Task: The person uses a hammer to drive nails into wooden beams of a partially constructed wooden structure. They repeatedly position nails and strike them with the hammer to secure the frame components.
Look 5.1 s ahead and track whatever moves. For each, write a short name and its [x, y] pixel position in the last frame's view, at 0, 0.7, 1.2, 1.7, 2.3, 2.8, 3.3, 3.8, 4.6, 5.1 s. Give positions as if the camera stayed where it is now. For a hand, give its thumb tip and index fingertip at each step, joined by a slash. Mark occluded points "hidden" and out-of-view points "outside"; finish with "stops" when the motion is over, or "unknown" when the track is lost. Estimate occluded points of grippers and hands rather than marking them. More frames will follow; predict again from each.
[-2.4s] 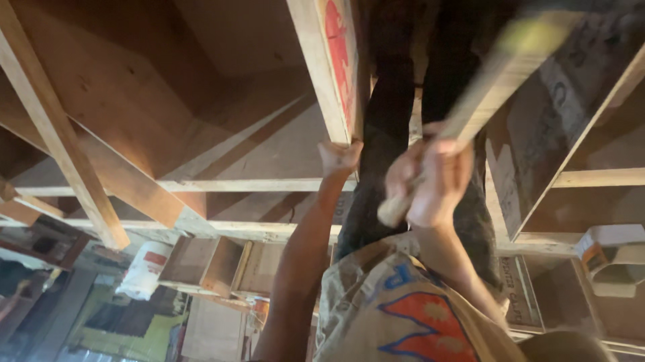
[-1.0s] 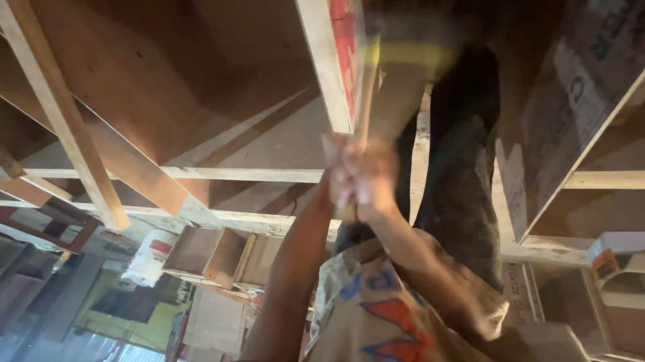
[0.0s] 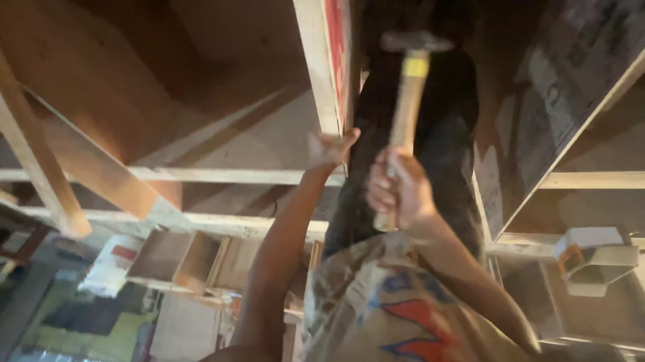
wooden-handled hammer with yellow tape: [406, 119] [493, 137] [546, 110] [560, 130] [529, 140] [448, 155] [421, 159] [401, 167] [445, 156] [570, 185]
handful of dark nails: hidden [336, 179] [428, 202] [435, 200] hidden hidden hidden hidden hidden hidden
single thin nail: hidden hidden hidden [466, 200] [411, 148] [369, 108] [365, 102] hidden hidden hidden
left hand: [352, 125]/[335, 127] [336, 158]/[342, 145] [433, 187]/[453, 165] [441, 171]/[459, 171] [465, 212]/[459, 205] [364, 112]/[359, 113] [352, 106]/[351, 105] [348, 106]/[361, 85] [372, 130]/[368, 139] [377, 122]/[369, 129]
right hand: [400, 147]/[386, 160] [459, 202]/[464, 191] [468, 192]/[493, 172] [487, 198]/[506, 183] [465, 199]/[476, 185] [430, 201]/[422, 198] [415, 199]/[399, 202] [397, 205]/[389, 212] [424, 205]/[416, 205] [515, 214]/[497, 203]

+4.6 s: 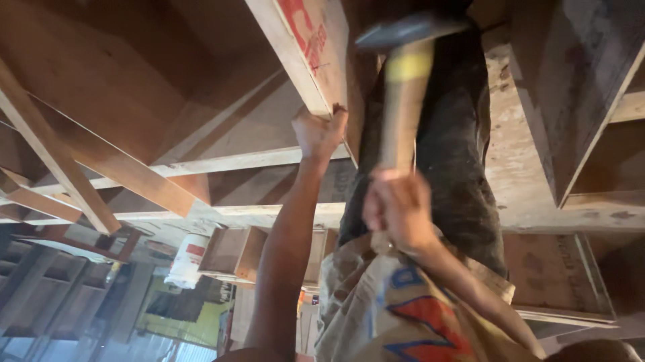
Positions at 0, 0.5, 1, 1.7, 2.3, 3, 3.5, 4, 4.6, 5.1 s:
wooden-handled hammer with yellow tape: [401, 121] [524, 130] [524, 151] [498, 108] [460, 144] [424, 119] [459, 113] [363, 135] [398, 147] [546, 116]
left hand: [341, 107]/[339, 117] [347, 99]/[342, 107] [354, 99]/[348, 101] [350, 95]/[339, 93] [352, 108]/[335, 118] [321, 77]/[333, 80] [328, 67]/[340, 68] [321, 67]/[332, 67] [314, 69]/[323, 66] [304, 159]/[296, 119]
right hand: [382, 174]/[378, 177] [465, 171]/[450, 163] [430, 167]/[411, 162] [430, 156]/[425, 151] [415, 180]/[409, 185] [405, 156]/[401, 151] [414, 143]/[404, 137] [354, 153]/[352, 155] [391, 172]/[385, 177] [491, 143]/[511, 133]

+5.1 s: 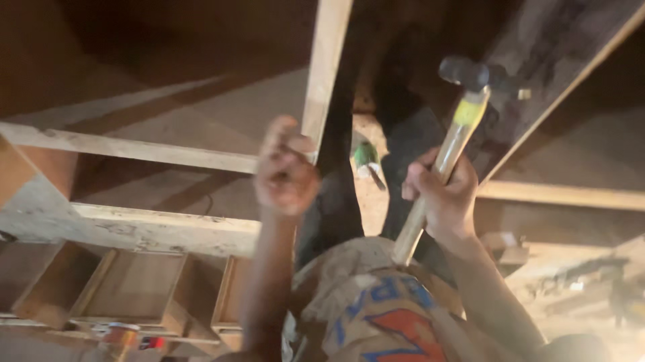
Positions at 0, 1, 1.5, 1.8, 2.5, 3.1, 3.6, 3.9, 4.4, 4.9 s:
wooden-handled hammer with yellow tape: [446, 161] [400, 206] [299, 202] [255, 231] [241, 207] [218, 191] [236, 200] [222, 187] [226, 195] [180, 155]
handful of dark nails: [282, 178] hidden hidden hidden hidden hidden hidden hidden hidden [249, 221]
left hand: [282, 160]/[287, 124] [319, 202]/[345, 206] [270, 251]/[265, 233] [260, 261]/[251, 256] [276, 227]/[274, 227] [243, 207]/[247, 203] [234, 204]/[237, 201] [232, 200]/[237, 198] [243, 200]/[243, 206] [233, 218]/[247, 205]
right hand: [415, 172]/[426, 167] [377, 225]/[381, 213] [296, 224]/[295, 212] [259, 249]/[261, 240] [245, 231]/[250, 226] [218, 220]/[235, 202] [238, 219]/[248, 202] [227, 212]/[239, 195] [226, 215]/[242, 199] [192, 184]/[206, 167]

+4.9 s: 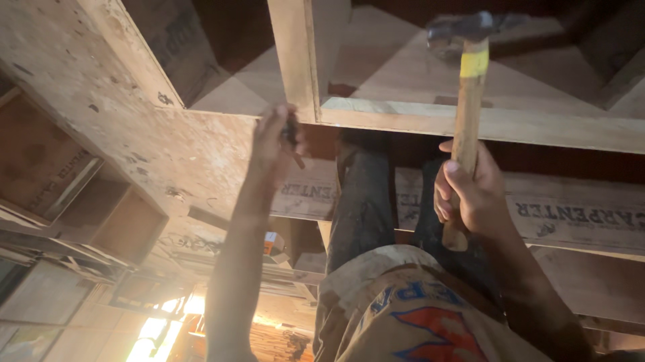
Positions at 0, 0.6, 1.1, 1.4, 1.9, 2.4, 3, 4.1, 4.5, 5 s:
wooden-handled hammer with yellow tape: [466, 126] [462, 133] [454, 140] [453, 142] [433, 147] [372, 145] [369, 146] [406, 137] [471, 126] [381, 162]
handful of dark nails: [290, 132] [346, 149] [338, 166] [320, 151] hidden hidden hidden hidden hidden hidden
left hand: [285, 109]/[299, 110] [332, 143]/[340, 142] [333, 160]/[342, 149] [328, 157]/[329, 139] [312, 100]/[306, 97] [312, 97]/[304, 99] [314, 98]/[310, 98] [274, 65]/[288, 80] [274, 74]/[283, 82] [273, 81]/[279, 79]
right hand: [448, 163]/[443, 148] [447, 166]/[441, 155] [439, 171]/[435, 159] [438, 173]/[434, 161] [420, 174]/[416, 165] [366, 174]/[366, 164] [362, 173]/[366, 166] [405, 168]/[398, 155] [431, 158]/[436, 144] [372, 187]/[372, 176]

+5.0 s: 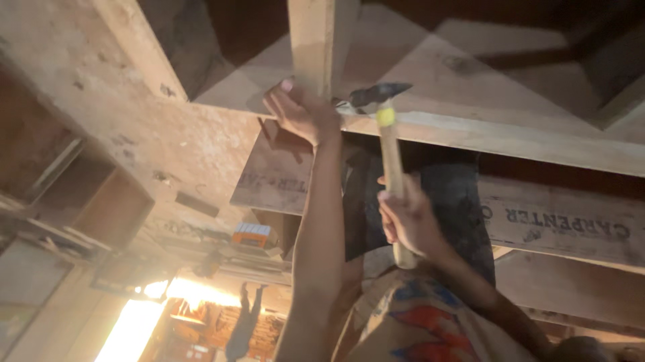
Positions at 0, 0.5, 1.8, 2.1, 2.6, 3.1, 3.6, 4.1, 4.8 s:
wooden-handled hammer with yellow tape: [392, 169] [482, 142] [485, 156] [473, 149] [398, 162] [395, 151] [434, 132] [467, 142] [425, 135]
left hand: [286, 82]/[291, 79] [284, 83]/[290, 83] [294, 33]/[295, 47] [297, 36]/[296, 49] [304, 39]/[298, 47] [311, 43]/[301, 46] [313, 42]/[297, 42] [319, 39]/[296, 38] [326, 36]/[294, 34]
right hand: [383, 194]/[381, 183] [437, 178]/[431, 165] [449, 187]/[433, 175] [443, 186]/[418, 179] [404, 184]/[388, 190] [396, 179]/[394, 186] [423, 170]/[410, 172] [414, 170]/[410, 181] [414, 168]/[410, 168]

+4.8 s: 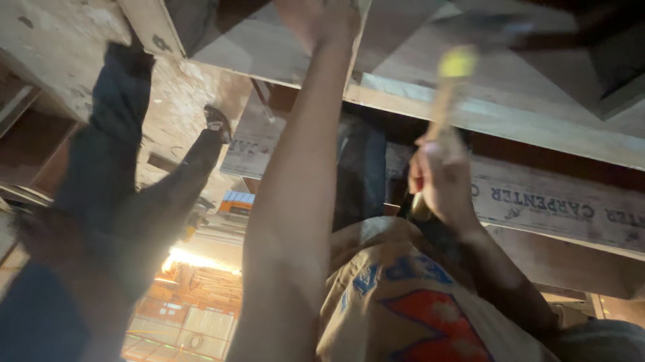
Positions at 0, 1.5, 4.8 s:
wooden-handled hammer with yellow tape: [441, 113] [456, 200] hidden
left hand: outside [340, 14]/outside [603, 56]/[589, 29]
right hand: [428, 149]/[422, 147] [442, 194]/[441, 195] unknown

